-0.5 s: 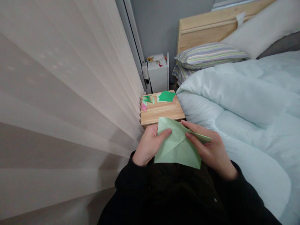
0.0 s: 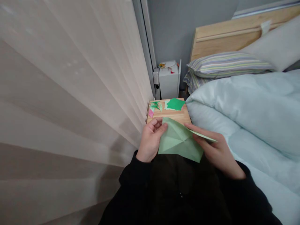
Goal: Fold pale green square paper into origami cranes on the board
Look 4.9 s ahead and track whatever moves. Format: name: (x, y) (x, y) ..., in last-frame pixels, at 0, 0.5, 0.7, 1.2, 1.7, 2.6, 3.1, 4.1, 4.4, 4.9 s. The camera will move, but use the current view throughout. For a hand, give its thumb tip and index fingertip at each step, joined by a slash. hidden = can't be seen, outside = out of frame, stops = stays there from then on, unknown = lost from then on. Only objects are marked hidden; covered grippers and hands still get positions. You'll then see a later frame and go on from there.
pale green creased origami paper: (181, 140) (165, 108) (166, 114) (165, 116) (164, 119) (164, 122) (164, 123) stops
right hand: (191, 135)/(182, 127) (168, 102)/(167, 101) (169, 109)/(168, 109) (168, 115)/(165, 111) (167, 120)/(162, 115) (164, 117)/(166, 122) (164, 117)/(166, 122) (165, 115)/(165, 119) (165, 117)/(168, 119) (167, 118)/(169, 120)

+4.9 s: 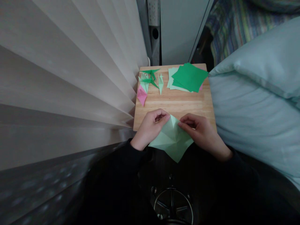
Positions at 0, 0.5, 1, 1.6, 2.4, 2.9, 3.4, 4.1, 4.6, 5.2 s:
pale green creased origami paper: (172, 139) (173, 140) (174, 139) (180, 136) (181, 136) stops
left hand: (173, 117)/(170, 121) (178, 122)/(176, 118) (181, 121)/(178, 120) (180, 118)/(175, 117) (178, 118)/(175, 116) (177, 118)/(176, 117) (178, 118)/(177, 120) (180, 120)/(176, 124) (182, 118)/(173, 126) (181, 118)/(174, 123)
right hand: (177, 123)/(180, 126) (175, 124)/(179, 125) (175, 125)/(175, 125) (181, 123)/(184, 123) (182, 121)/(183, 125) (183, 121)/(184, 126) (182, 121)/(184, 126) stops

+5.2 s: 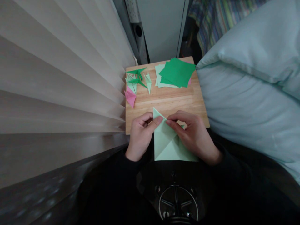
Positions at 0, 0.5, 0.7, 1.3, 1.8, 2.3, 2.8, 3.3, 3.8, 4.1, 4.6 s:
pale green creased origami paper: (170, 139) (170, 140) (168, 141) (165, 143) (166, 145) (167, 146) (164, 141) (161, 140) (160, 133) (161, 140) (166, 136)
left hand: (165, 119)/(161, 123) (165, 116)/(161, 124) (165, 116)/(161, 125) (163, 115)/(161, 119) (161, 117)/(159, 117) (154, 112)/(152, 114) (169, 122)/(161, 118) (165, 121)/(162, 116) (167, 124)/(163, 123) (169, 134)/(168, 134) (168, 136)/(163, 138)
right hand: (166, 122)/(166, 127) (166, 123)/(166, 128) (165, 123)/(165, 129) (166, 125)/(168, 130) (165, 126)/(167, 130) (165, 127)/(166, 132) (167, 126)/(167, 133) (164, 124)/(166, 124) (164, 123)/(167, 124) (167, 134)/(170, 134) (169, 130)/(175, 130)

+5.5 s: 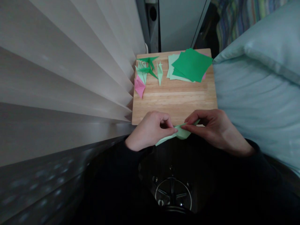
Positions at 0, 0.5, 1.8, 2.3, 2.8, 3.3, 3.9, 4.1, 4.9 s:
pale green creased origami paper: (178, 133) (176, 131) (174, 130) (174, 132) (173, 133) (172, 134) (169, 132) (167, 135) (167, 139)
left hand: (179, 131)/(172, 133) (180, 130)/(178, 130) (183, 127)/(178, 128) (179, 126)/(178, 130) (179, 128)/(179, 131) (178, 129)/(177, 132) (181, 119)/(176, 120) (183, 117)/(178, 118) (177, 111)/(175, 114)
right hand: (180, 126)/(187, 129) (181, 122)/(191, 116) (179, 122)/(180, 123) (176, 124)/(177, 125) (178, 120)/(180, 124) (194, 104)/(195, 109) (174, 121)/(177, 126) (171, 124)/(175, 130) (168, 127)/(176, 134)

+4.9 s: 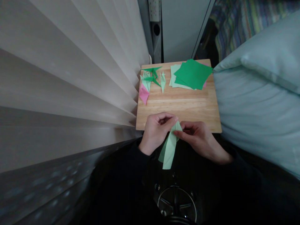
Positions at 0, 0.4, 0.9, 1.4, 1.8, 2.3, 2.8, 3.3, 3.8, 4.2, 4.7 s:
pale green creased origami paper: (171, 144) (171, 145) (170, 147) (171, 144) (173, 140) (179, 130) (177, 133) (179, 135) (180, 138) (178, 133) (174, 127)
left hand: (180, 118)/(178, 121) (182, 119)/(177, 122) (183, 123)/(178, 123) (181, 119)/(177, 120) (181, 120)/(176, 122) (181, 119)/(177, 124) (181, 120)/(178, 124) (183, 123)/(178, 128) (182, 119)/(179, 124) (176, 113)/(173, 119) (168, 108)/(166, 116)
right hand: (171, 133)/(179, 139) (172, 133)/(178, 139) (172, 134)/(174, 138) (173, 132)/(176, 135) (173, 133)/(174, 135) (173, 125)/(176, 128) (174, 125)/(178, 135) (177, 123)/(178, 127) (176, 123)/(178, 129) (175, 125)/(180, 131) (176, 124)/(176, 128)

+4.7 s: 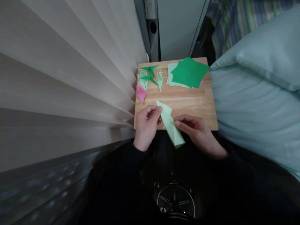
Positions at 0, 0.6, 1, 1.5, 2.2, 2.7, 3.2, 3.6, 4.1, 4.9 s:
pale green creased origami paper: (171, 125) (169, 128) (158, 120) (166, 122) (171, 123) (172, 121) (178, 124) (181, 113) (181, 112) (181, 120)
left hand: (165, 107)/(163, 115) (173, 114)/(169, 113) (166, 122)/(170, 118) (174, 122)/(171, 115) (178, 115)/(174, 113) (177, 115)/(174, 118) (178, 116)/(177, 109) (176, 114)/(175, 108) (177, 114)/(174, 106) (181, 114)/(178, 114)
right hand: (172, 123)/(173, 126) (174, 119)/(174, 119) (179, 120)/(175, 119) (176, 121)/(172, 119) (177, 122)/(175, 115) (179, 123)/(175, 124) (182, 121)/(183, 122) (188, 116)/(189, 111) (185, 116)/(183, 118) (180, 115)/(180, 120)

